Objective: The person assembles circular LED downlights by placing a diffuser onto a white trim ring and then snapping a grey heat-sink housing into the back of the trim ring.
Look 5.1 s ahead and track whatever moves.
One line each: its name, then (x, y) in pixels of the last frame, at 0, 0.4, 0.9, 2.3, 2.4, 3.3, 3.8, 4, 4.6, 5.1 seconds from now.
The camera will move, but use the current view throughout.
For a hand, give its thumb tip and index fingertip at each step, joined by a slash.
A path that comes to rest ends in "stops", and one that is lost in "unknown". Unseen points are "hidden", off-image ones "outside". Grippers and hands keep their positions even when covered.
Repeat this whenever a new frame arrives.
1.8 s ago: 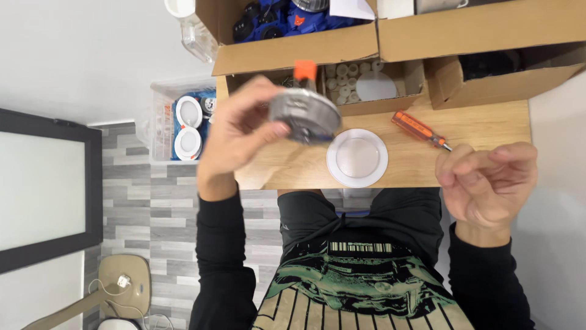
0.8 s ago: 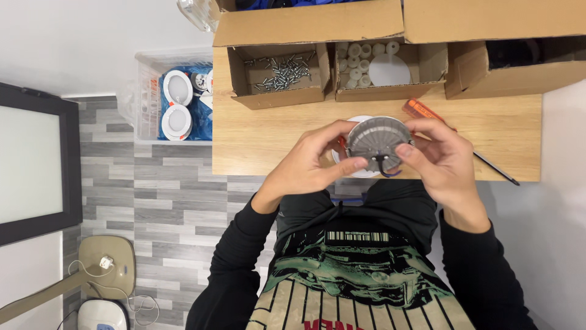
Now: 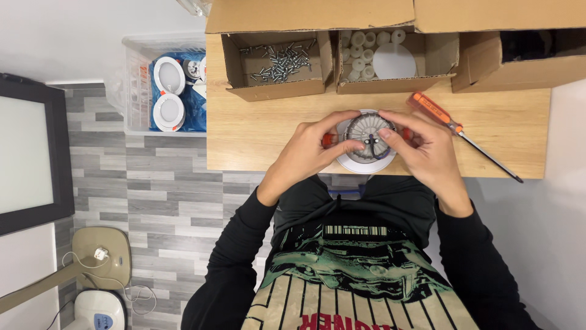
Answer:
grey heat-sink housing with orange clips: (369, 137) (367, 139) (365, 140) (365, 141) (365, 143) (370, 142) (383, 175) (391, 183) (382, 181) (382, 186)
white trim ring with diffuser: (365, 145) (365, 145) (365, 145) (365, 145) (365, 145) (367, 140) (395, 174) (405, 182) (397, 181) (396, 186)
left hand: (361, 145)/(358, 114) (359, 147)/(358, 119) (357, 150)/(357, 122) (360, 152)/(356, 117) (363, 163)/(376, 122) (383, 160)/(384, 122) (397, 201)/(397, 146) (405, 208)/(404, 152) (392, 204)/(392, 154) (390, 205)/(394, 160)
right hand: (382, 132)/(383, 112) (379, 135)/(378, 117) (378, 138)/(376, 121) (377, 141)/(376, 124) (375, 141)/(376, 125) (380, 143)/(396, 126) (429, 212)/(421, 129) (430, 224)/(423, 131) (425, 194)/(401, 120) (405, 231)/(409, 134)

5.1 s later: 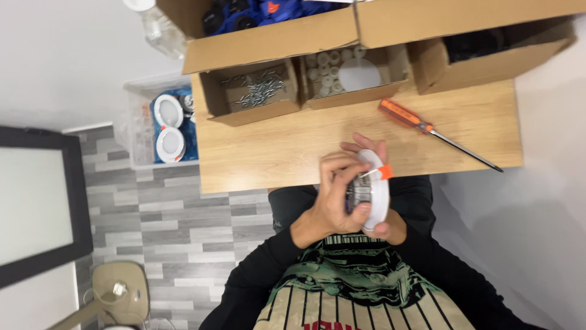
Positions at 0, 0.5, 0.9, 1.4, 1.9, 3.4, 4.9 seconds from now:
grey heat-sink housing with orange clips: (360, 191) (355, 196) (325, 183) hidden hidden hidden hidden
white trim ring with diffuser: (375, 189) (363, 191) (328, 183) (220, 172) (158, 107) (166, 109) (166, 109)
white trim ring: hidden hidden hidden hidden hidden outside (312, 160)
left hand: (367, 207)/(367, 164) (362, 214)/(358, 170) (341, 234)/(315, 154) (204, 188)/(210, 168) (159, 113)/(166, 110) outside (277, 162)/(263, 139)
right hand: (388, 232)/(383, 138) (378, 206)/(361, 137) (359, 197)/(334, 131) (323, 189)/(323, 138) (317, 182)/(320, 150) (308, 181)/(317, 155) (369, 147)/(363, 144)

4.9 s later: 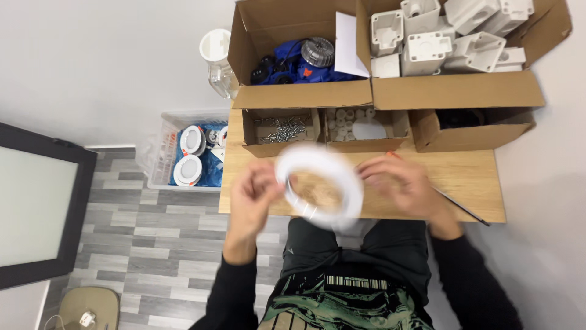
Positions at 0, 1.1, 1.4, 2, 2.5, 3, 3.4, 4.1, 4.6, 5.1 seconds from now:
white trim ring: (319, 186) (351, 185) (351, 180) (349, 185) stops
white diffuser disc: (369, 130) (363, 125) (362, 123) (362, 178) (351, 180) (349, 185) stops
left hand: (289, 184)/(280, 165) (330, 185)/(331, 180) (330, 182)/(329, 179) (336, 185)/(331, 171) (359, 194)/(345, 159) (358, 201)/(339, 166) (357, 203)/(341, 168) (358, 202)/(353, 188) (358, 199)/(355, 190) (356, 199)/(353, 196)
right hand: (366, 182)/(361, 180) (346, 128)/(370, 139) (373, 126)/(365, 123) (375, 174)/(375, 167) (369, 174)/(366, 165) (380, 174)/(375, 168) (379, 174)/(374, 169) (378, 174)/(372, 169) (373, 175)/(367, 169) (371, 177)/(365, 172)

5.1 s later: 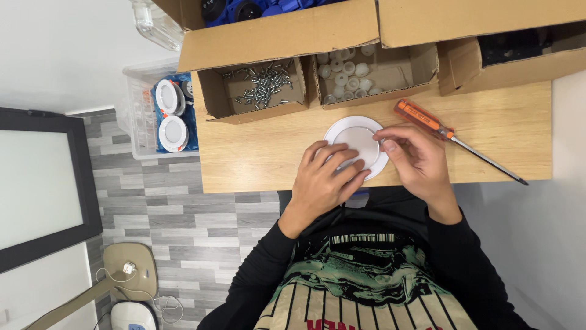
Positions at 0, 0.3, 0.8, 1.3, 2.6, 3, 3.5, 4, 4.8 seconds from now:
grey heat-sink housing with orange clips: outside outside outside outside (357, 163) (356, 156) (355, 154) (356, 154) (363, 152)
left hand: (366, 169)/(363, 165) (367, 174)/(362, 165) outside outside (357, 193)/(365, 128) (358, 180)/(364, 127) (356, 179)/(362, 130) (355, 179)/(360, 130) (367, 174)/(373, 126)
right hand: (386, 141)/(378, 134) (384, 142)/(376, 135) (385, 143)/(377, 139) (386, 141)/(377, 136) (376, 152)/(377, 132) (367, 154)/(373, 133) stops

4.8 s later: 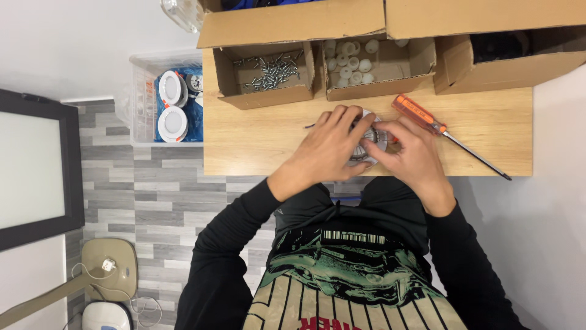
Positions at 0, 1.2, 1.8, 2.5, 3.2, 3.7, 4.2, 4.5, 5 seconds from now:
white trim ring: (361, 140) (361, 140) (362, 144) (397, 206) (386, 202) (264, 198) (136, 109) (164, 111) (170, 121)
white diffuser disc: hidden hidden hidden hidden hidden (274, 193) (137, 108) (165, 110) (171, 120)
grey heat-sink housing with orange clips: (362, 140) (361, 142) (360, 142) (382, 199) (377, 193) hidden hidden hidden hidden
left hand: (363, 165)/(371, 119) (375, 156)/(371, 120) (371, 160)/(369, 125) (395, 228)/(401, 172) (391, 232)/(390, 167) (269, 218)/(266, 164) (124, 126)/(134, 115) (167, 120)/(169, 116) (183, 123)/(178, 121)
right hand: (364, 143)/(374, 128) (382, 138)/(380, 124) (412, 151)/(394, 123) (415, 229)/(419, 155) (422, 205)/(395, 141) (356, 205)/(355, 142) (338, 162)/(345, 142) (340, 160)/(349, 143) (337, 166)/(350, 146)

